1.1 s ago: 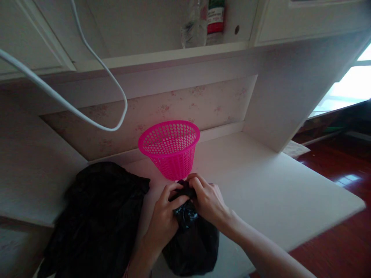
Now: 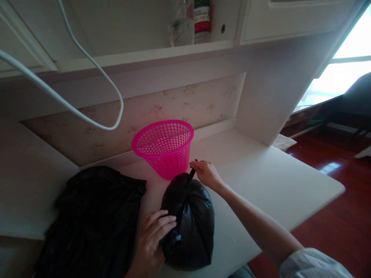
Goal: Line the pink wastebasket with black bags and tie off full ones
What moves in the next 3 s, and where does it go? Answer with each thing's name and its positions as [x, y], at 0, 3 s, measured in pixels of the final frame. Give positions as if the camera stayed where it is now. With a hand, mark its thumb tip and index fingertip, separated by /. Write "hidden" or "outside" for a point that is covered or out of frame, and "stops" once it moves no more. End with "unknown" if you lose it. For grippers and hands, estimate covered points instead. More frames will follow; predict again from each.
full knotted black bag: [187, 222] [235, 170]
left hand: [165, 230]/[178, 224] [163, 248]/[166, 240]
right hand: [192, 165]/[187, 166] [178, 159]/[176, 145]

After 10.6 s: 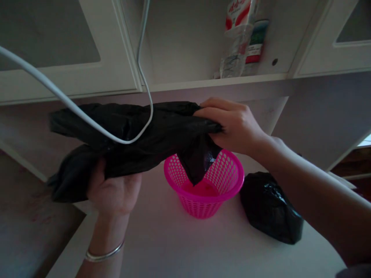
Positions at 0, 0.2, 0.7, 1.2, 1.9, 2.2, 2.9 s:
empty black trash bag: [139, 141] [161, 154] [177, 160] [193, 165] [205, 180] [203, 185] [200, 182]
left hand: [102, 152]/[114, 133] [141, 157]/[139, 144] unknown
right hand: [209, 126]/[190, 123] [200, 150]/[191, 141] [215, 159]/[207, 158] [215, 153]/[210, 137] [256, 167]/[258, 172] [242, 180]/[239, 168] [236, 153]/[232, 154]

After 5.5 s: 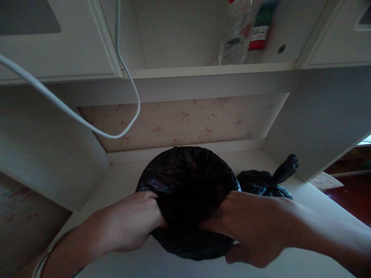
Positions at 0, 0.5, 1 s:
empty black trash bag: [188, 201] [181, 191] [185, 204]
left hand: [153, 218]/[160, 231] [198, 249]/[198, 221] [139, 223]/[160, 235]
right hand: [233, 265]/[210, 241] [214, 223]/[213, 221] outside/[193, 244]

